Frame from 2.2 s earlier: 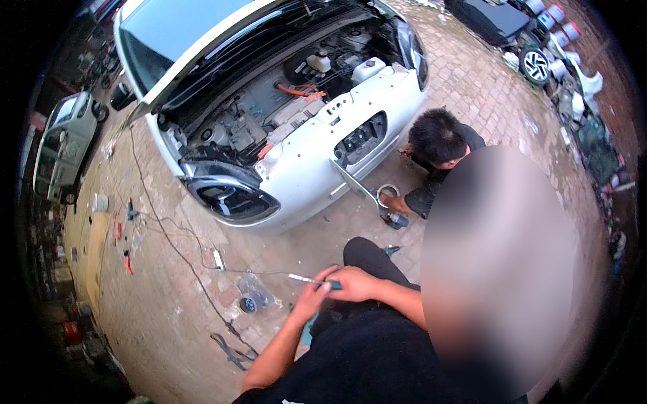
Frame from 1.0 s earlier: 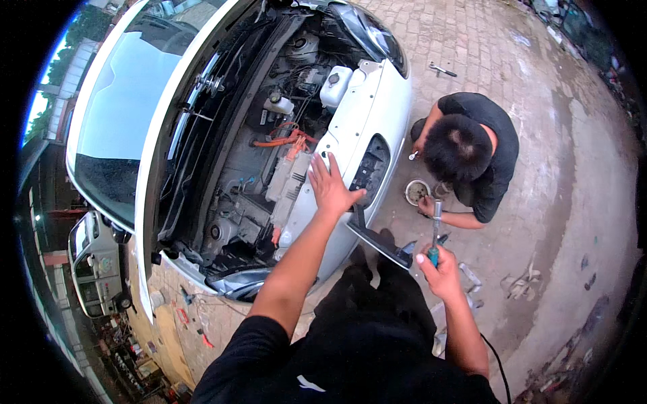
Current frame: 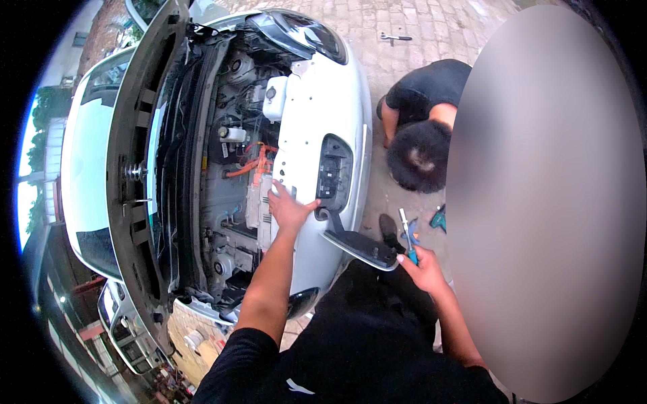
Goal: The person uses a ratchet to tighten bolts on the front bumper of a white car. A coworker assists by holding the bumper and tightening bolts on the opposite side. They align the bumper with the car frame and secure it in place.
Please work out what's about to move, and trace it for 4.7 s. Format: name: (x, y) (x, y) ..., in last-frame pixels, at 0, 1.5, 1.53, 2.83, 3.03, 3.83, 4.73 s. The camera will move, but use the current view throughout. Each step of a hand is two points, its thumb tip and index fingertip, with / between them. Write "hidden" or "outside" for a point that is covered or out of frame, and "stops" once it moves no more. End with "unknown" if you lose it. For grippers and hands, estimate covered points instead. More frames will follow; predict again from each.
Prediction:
ratchet with teal handle: (409, 242) (536, 321) (543, 318) (631, 158) (625, 115) (607, 217) (599, 212)
left hand: (317, 203)/(272, 182) (303, 263)/(290, 249) (305, 265)/(293, 252) (502, 315)/(493, 317) (506, 328)/(502, 330) (590, 281)/(587, 276) (586, 268)/(584, 269)
right hand: (400, 257)/(406, 259) (544, 313)/(538, 313) (549, 308)/(542, 308) (628, 149)/(625, 152) (622, 119)/(619, 119) (608, 225)/(607, 221) (601, 218)/(597, 214)

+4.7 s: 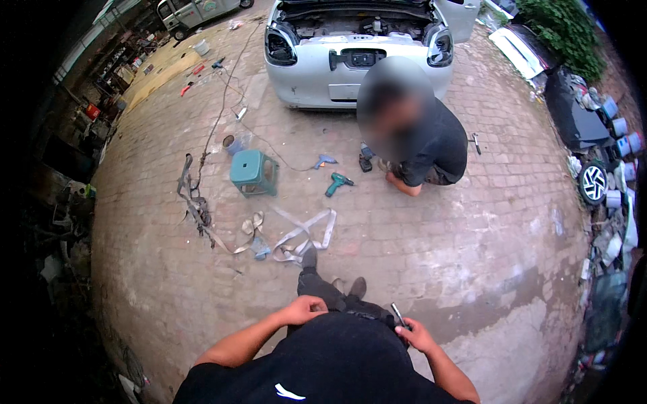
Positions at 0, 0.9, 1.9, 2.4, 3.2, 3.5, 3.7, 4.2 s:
ratchet with teal handle: (402, 324) (440, 311) (408, 274) (407, 287) (429, 249) (429, 253) (421, 258) (428, 244)
left hand: (327, 312)/(324, 314) (281, 345)/(283, 344) (240, 257)/(242, 262) (239, 239)/(241, 243) (254, 242)/(256, 248) (257, 242)/(258, 246) (260, 245)/(261, 251) (252, 247)/(254, 251)
right hand: (396, 328)/(397, 327) (440, 304)/(438, 308) (406, 268)/(405, 273) (406, 279)/(405, 282) (430, 241)/(426, 244) (427, 248)/(425, 251) (418, 254)/(417, 256) (426, 242)/(424, 243)

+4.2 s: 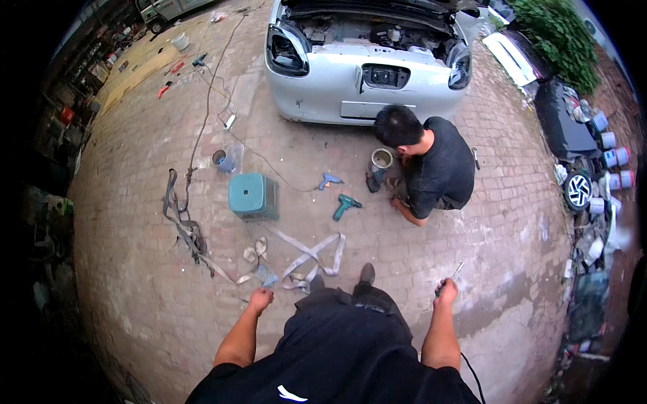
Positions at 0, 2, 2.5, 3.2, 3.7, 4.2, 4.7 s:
ratchet with teal handle: (449, 280) hidden hidden (464, 248) (377, 274) (398, 213) (445, 190)
left hand: (271, 291)/(273, 295) (280, 291)/(279, 296) (279, 289)/(279, 294) (272, 286)/(273, 291) (258, 291)/(258, 295) (286, 266)/(285, 273) (341, 229)/(335, 232)

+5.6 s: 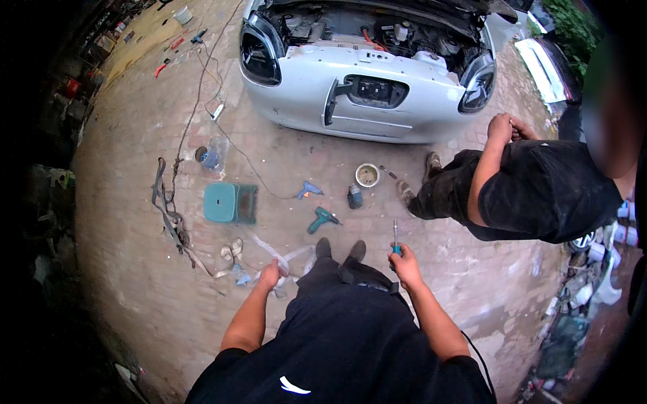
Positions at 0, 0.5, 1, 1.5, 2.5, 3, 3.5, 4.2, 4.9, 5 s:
ratchet with teal handle: (395, 245) (393, 246) (396, 237) (363, 177) (349, 145) (348, 145) (348, 145) (410, 230) (425, 205) (433, 207)
left hand: (275, 259)/(283, 271) (272, 258)/(277, 271) (261, 238)/(272, 248) (338, 191)/(331, 185) (361, 114)/(366, 103) (360, 112)/(366, 102) (360, 111)/(365, 103) (350, 132)/(358, 116) (296, 244)/(296, 244) (295, 252)/(296, 253)
right hand: (389, 254)/(391, 246) (387, 254)/(387, 246) (390, 243)/(391, 237) (365, 180)/(360, 186) (350, 148)/(346, 146) (348, 148)/(345, 147) (348, 149)/(344, 148) (406, 232)/(405, 234) (419, 208)/(421, 211) (425, 208)/(427, 212)

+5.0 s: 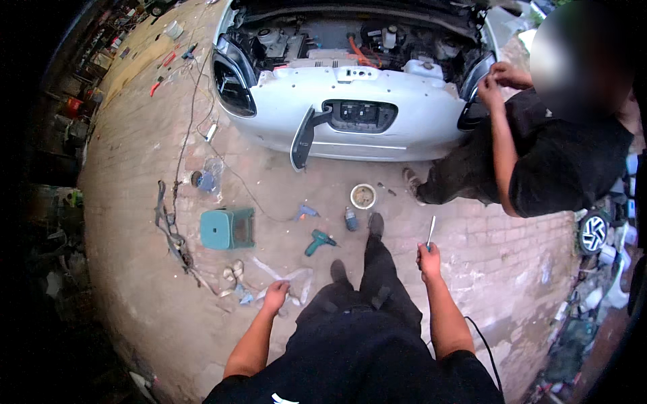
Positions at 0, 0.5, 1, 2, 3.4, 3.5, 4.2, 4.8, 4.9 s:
ratchet with teal handle: (429, 241) (437, 262) (437, 278) (440, 270) (433, 278) (434, 277) (440, 262) (433, 264) (430, 264)
left hand: (287, 283)/(289, 283) (271, 295)/(272, 295) (298, 285)/(298, 284) (297, 282)/(296, 281) (303, 287)/(301, 287) (302, 286)/(301, 287) (297, 288)/(295, 288) (293, 285)/(292, 285) (287, 287)/(286, 288)
right hand: (420, 243)/(422, 247) (430, 263)/(430, 265) (433, 285)/(434, 286) (438, 277)/(438, 278) (430, 285)/(434, 281) (431, 285)/(435, 281) (434, 270)/(437, 274) (432, 270)/(437, 266) (428, 270)/(434, 266)

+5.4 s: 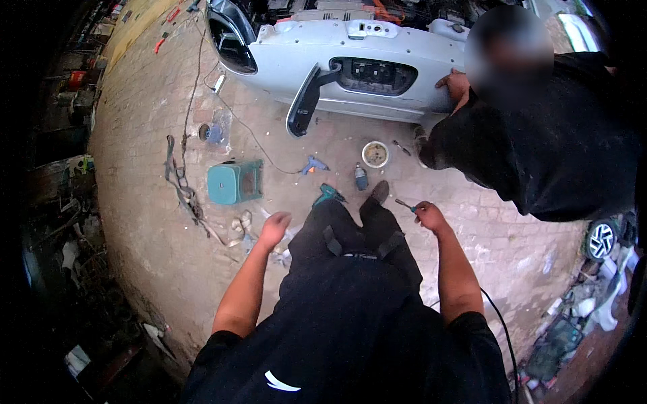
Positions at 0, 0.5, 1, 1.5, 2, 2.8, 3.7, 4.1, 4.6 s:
ratchet with teal handle: (412, 208) (418, 224) (378, 207) (373, 241) (373, 281) (440, 263) (433, 248) (452, 249) (464, 249)
left hand: (288, 218)/(289, 216) (281, 192)/(282, 193) (240, 140)/(241, 141) (267, 171)/(268, 171) (291, 171)/(289, 167) outside outside (269, 24)/(265, 18) (264, 310)/(261, 310)
right hand: (415, 210)/(415, 211) (416, 229)/(415, 234) (379, 212)/(381, 211) (377, 244)/(372, 249) (375, 279)/(370, 281) (442, 264)/(437, 268) (459, 116)/(448, 114) (462, 232)/(458, 233) (463, 248)/(461, 253)

